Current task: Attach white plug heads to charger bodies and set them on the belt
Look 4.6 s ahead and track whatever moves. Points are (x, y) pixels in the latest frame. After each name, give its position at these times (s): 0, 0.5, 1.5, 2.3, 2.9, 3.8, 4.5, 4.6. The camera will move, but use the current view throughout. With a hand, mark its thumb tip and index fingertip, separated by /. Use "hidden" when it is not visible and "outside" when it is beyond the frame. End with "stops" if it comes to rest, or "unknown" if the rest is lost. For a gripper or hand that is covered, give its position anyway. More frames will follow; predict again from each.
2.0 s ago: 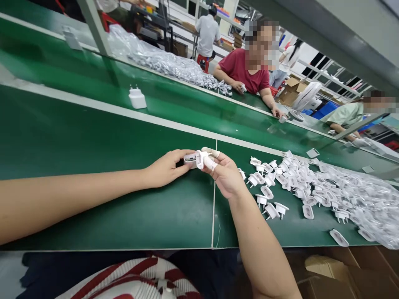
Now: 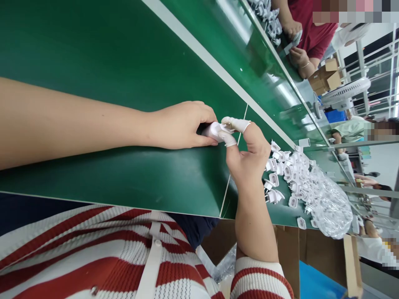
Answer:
white charger body: (209, 130) (209, 132) (252, 127) (225, 128) (234, 58) outside outside outside
white plug head: (216, 130) (214, 133) (264, 102) (240, 93) (242, 41) outside outside outside
left hand: (218, 142)/(212, 136) (218, 143)/(212, 135) (234, 138)/(225, 137) (223, 121)/(236, 141) (222, 87)/(222, 70) (206, 41)/outside (228, 162)/(232, 149) (229, 140)/(229, 126)
right hand: (227, 131)/(222, 122) (227, 132)/(223, 122) (218, 142)/(235, 117) (228, 145)/(239, 123) (231, 132)/(250, 110) (225, 133)/(239, 112) (213, 137)/(255, 109) (214, 135)/(253, 109)

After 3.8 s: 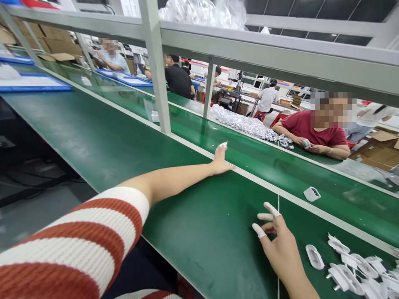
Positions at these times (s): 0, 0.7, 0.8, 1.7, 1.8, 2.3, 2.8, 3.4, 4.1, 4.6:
white charger body: (223, 147) (213, 147) (213, 147) (206, 138) (205, 137) (199, 135) (192, 135) (192, 135) hidden hidden
white plug head: (225, 144) (218, 149) (218, 149) (209, 136) (207, 133) (200, 131) (193, 130) (193, 130) hidden hidden
white charger body: (312, 194) (312, 194) (312, 194) (312, 194) (312, 194) (312, 194) (312, 194) (265, 174) (250, 224) (245, 227)
white plug head: (315, 257) (315, 257) (315, 257) (315, 257) (315, 257) (315, 257) (307, 252) (298, 231) (265, 222) (247, 219)
left hand: (236, 169)/(227, 148) (264, 254)/(267, 240) (260, 229)/(260, 216) (209, 139)/(205, 136) (208, 139)/(204, 136) (201, 138)/(195, 134) (237, 160)/(240, 149) (252, 171)/(250, 165) (249, 236)/(253, 222) (252, 236)/(252, 232)
right hand: (257, 223)/(265, 204) (248, 227)/(276, 201) (249, 225)/(275, 201) (252, 222)/(260, 205) (252, 222)/(259, 205) (249, 224)/(256, 206) (312, 262)/(303, 245) (281, 223)/(282, 210) (265, 222)/(266, 214) (255, 226)/(252, 217)

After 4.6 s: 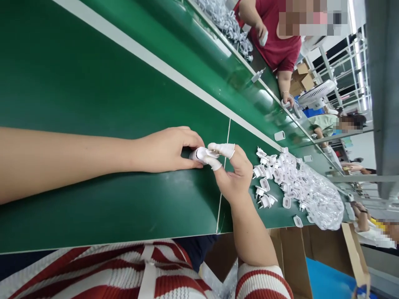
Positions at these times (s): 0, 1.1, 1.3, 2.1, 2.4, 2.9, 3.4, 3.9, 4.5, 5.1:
white charger body: (196, 155) (193, 157) (196, 157) (185, 12) (204, 22) (247, 44) stops
white plug head: (203, 154) (195, 160) (201, 161) (158, 8) outside outside outside stops
white charger body: (280, 135) (280, 135) (280, 135) (280, 135) (280, 135) (280, 135) (222, 112) (195, 151) (200, 155) (210, 156)
white plug head: hidden hidden hidden hidden (239, 151) (241, 144) (251, 146) (223, 153) (208, 155) (214, 153)
left hand: (205, 165)/(204, 158) (205, 165)/(201, 160) (206, 166)/(204, 158) (176, 42)/(152, 17) (189, 37)/outside (251, 123)/(247, 105) (236, 126)/(233, 118) (208, 171)/(208, 148) (209, 165)/(203, 158) (208, 166)/(202, 158)
right hand: (209, 155)/(208, 147) (208, 153)/(207, 149) (208, 154)/(207, 146) (247, 152)/(253, 146) (239, 153)/(246, 142) (241, 150)/(238, 139) (249, 143)/(253, 137) (224, 153)/(227, 144) (213, 157)/(215, 149) (217, 154)/(222, 152)

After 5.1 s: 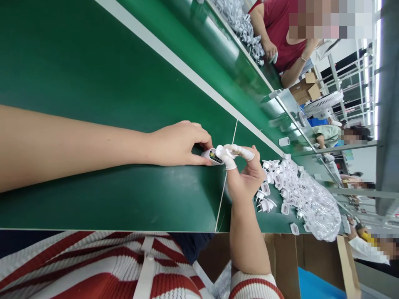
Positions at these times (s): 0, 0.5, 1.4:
white charger body: (213, 156) (206, 154) (197, 34)
white plug head: (221, 152) (212, 153) (201, 32)
left hand: (214, 164)/(208, 156) (214, 164)/(207, 156) (196, 54)/(194, 44)
right hand: (224, 154)/(229, 152) (218, 155)/(222, 150) (248, 145)/(261, 150)

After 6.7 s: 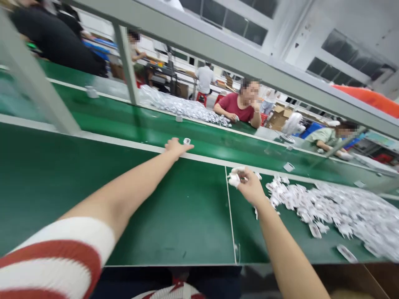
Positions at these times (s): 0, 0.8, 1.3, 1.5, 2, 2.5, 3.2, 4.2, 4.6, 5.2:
white charger body: (186, 141) (208, 188) (208, 195) (206, 194) (201, 196) (202, 196) (182, 142) (156, 139) stops
white plug head: (234, 179) (223, 185) (212, 188) (208, 190) (203, 194) (206, 194) (182, 137) (153, 133) stops
white charger body: (289, 167) (289, 167) (289, 167) (289, 167) (289, 167) (289, 167) (289, 167) (289, 167) (228, 158) (208, 196)
white plug head: hidden hidden hidden hidden hidden hidden (240, 180) (226, 186) (231, 182) (224, 183)
right hand: (232, 182)/(230, 173) (221, 183)/(226, 181) (216, 187)/(218, 182) (215, 191)/(215, 186) (214, 194)/(211, 190) (214, 195)/(212, 191) (240, 188)/(239, 180) (227, 192)/(224, 180) (229, 181)/(228, 177) (224, 183)/(223, 180)

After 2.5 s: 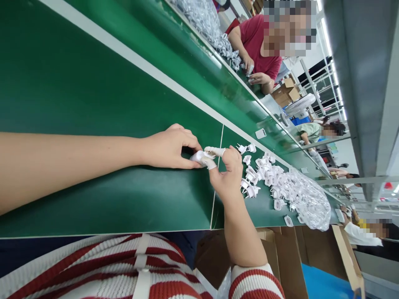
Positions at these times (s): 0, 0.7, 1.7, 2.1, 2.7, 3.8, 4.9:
white charger body: (196, 158) (174, 55) (119, 15) (119, 15) (119, 15) hidden hidden
white plug head: (201, 156) (176, 47) outside outside outside hidden hidden
white charger body: (261, 133) (261, 133) (261, 133) (249, 123) (220, 164) (197, 156) (193, 155)
white plug head: hidden (236, 147) (223, 150) (232, 147) (226, 148) (202, 153) (200, 154)
left hand: (202, 166)/(200, 159) (177, 64)/(170, 55) (241, 129)/(240, 113) (234, 124)/(233, 116) (202, 167)/(207, 148) (202, 165)/(198, 161) (202, 165)/(200, 160)
right hand: (207, 157)/(205, 151) (232, 156)/(234, 146) (222, 157)/(222, 142) (230, 146)/(230, 141) (228, 148)/(226, 143) (210, 157)/(208, 146) (210, 156)/(207, 151)

